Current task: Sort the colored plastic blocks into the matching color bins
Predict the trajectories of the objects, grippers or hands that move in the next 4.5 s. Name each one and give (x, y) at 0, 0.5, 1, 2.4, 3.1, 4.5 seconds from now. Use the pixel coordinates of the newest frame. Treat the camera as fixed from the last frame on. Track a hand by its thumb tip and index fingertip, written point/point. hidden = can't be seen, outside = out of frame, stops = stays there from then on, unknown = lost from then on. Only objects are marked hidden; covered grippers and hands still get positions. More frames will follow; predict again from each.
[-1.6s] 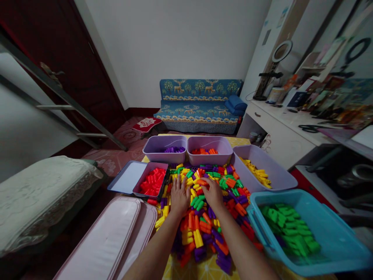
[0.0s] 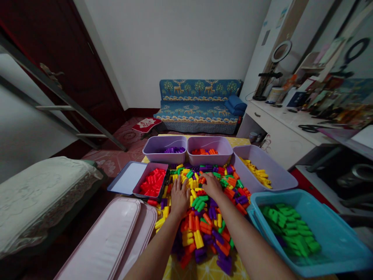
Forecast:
red plastic block: (202, 192) (202, 192) (199, 183) hidden hidden hidden
right hand: (206, 184)/(199, 177) (208, 189)/(204, 187) (200, 185)/(201, 185) (203, 186)/(200, 187) (227, 188)/(226, 185) (202, 196)/(199, 182)

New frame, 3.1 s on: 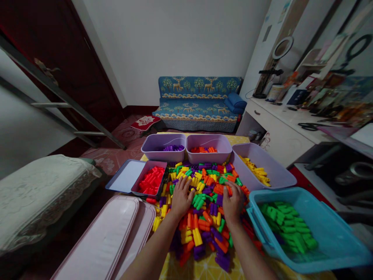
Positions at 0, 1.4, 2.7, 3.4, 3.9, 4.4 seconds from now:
purple plastic block: hidden hidden (192, 187) (183, 169) (170, 150) hidden
left hand: (193, 191)/(191, 180) (192, 191)/(192, 181) (191, 189)/(191, 186) (185, 172)/(183, 172) (172, 151)/(172, 151) (179, 160)/(178, 162)
right hand: (225, 186)/(224, 183) (200, 194)/(198, 180) (202, 185)/(202, 177) (213, 186)/(211, 183) stops

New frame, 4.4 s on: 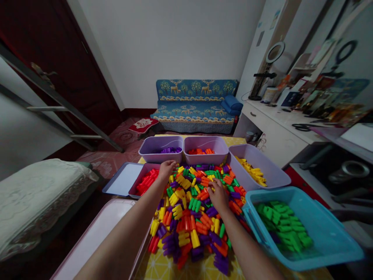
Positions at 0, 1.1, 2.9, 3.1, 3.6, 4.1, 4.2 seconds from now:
purple plastic block: hidden (196, 185) (169, 151) hidden hidden hidden hidden
left hand: (177, 162)/(176, 164) (199, 187)/(195, 183) (168, 150)/(165, 148) (167, 150)/(166, 150) (190, 190)/(191, 179) stops
right hand: (210, 188)/(208, 185) (210, 187)/(208, 184) (210, 188)/(208, 186) (210, 188)/(208, 186) (210, 188)/(207, 186) (195, 189)/(195, 179) (194, 189)/(194, 179)

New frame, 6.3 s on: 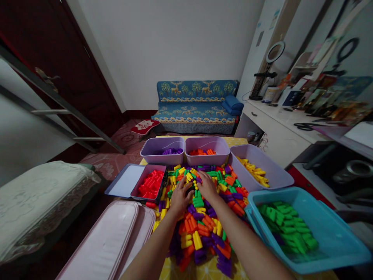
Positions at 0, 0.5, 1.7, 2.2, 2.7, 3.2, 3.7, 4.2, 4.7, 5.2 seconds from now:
orange plastic block: hidden (202, 183) (201, 153) hidden hidden hidden hidden hidden hidden hidden
handful of mixed plastic blocks: hidden hidden hidden hidden hidden hidden hidden hidden (200, 246) (189, 232)
left hand: (193, 191)/(193, 183) (192, 191)/(192, 185) (192, 191)/(192, 185) (192, 191)/(192, 185) (192, 191)/(192, 187) (191, 191)/(192, 187) (185, 194)/(192, 187) (181, 193)/(186, 186) (161, 259)/(175, 225) (176, 242)/(184, 221)
right hand: (200, 183)/(196, 173) (199, 187)/(198, 182) (207, 157)/(210, 156) (214, 183)/(214, 179) (201, 191)/(203, 181) (197, 255)/(193, 216) (196, 197)/(197, 188) (210, 198)/(212, 188) (219, 271)/(220, 243) (198, 247)/(195, 221)

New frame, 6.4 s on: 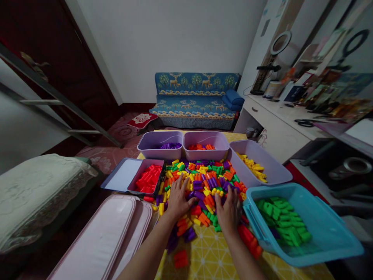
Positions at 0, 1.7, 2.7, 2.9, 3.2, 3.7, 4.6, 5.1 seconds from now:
purple plastic block: hidden hidden hidden hidden hidden hidden (192, 195) (173, 170)
left hand: (194, 198)/(189, 179) (190, 193)/(188, 179) (187, 188)/(186, 180) (187, 188)/(187, 180) (185, 184)/(185, 181) (190, 193)/(189, 188) (193, 199)/(195, 192) (178, 168)/(180, 166)
right hand: (217, 194)/(228, 185) (172, 250)/(169, 246) (193, 231)/(184, 224) (199, 205)/(195, 193) (199, 195)/(201, 184) (199, 193)/(198, 186) stops

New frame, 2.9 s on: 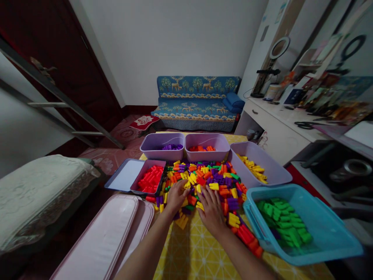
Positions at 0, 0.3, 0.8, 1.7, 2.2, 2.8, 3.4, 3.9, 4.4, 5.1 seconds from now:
purple plastic block: hidden hidden hidden (193, 196) (175, 171) (167, 148) hidden hidden hidden hidden
red plastic block: hidden hidden hidden hidden hidden hidden (205, 178) (205, 178) (206, 176) (169, 174)
left hand: (189, 189)/(188, 181) (187, 185)/(187, 181) (191, 194)/(190, 188) (195, 199)/(196, 192) (180, 168)/(182, 166) (164, 148)/(167, 147) (179, 182)/(179, 171) (181, 183)/(183, 181) (202, 186)/(209, 178) (167, 174)/(167, 170)
right hand: (200, 205)/(197, 194) (200, 196)/(202, 185) (200, 193)/(200, 187) (200, 195)/(200, 187) (199, 195)/(200, 187) (199, 195)/(200, 187) (198, 195)/(200, 187) (199, 195)/(200, 188) (203, 197)/(201, 185) (199, 196)/(200, 187)

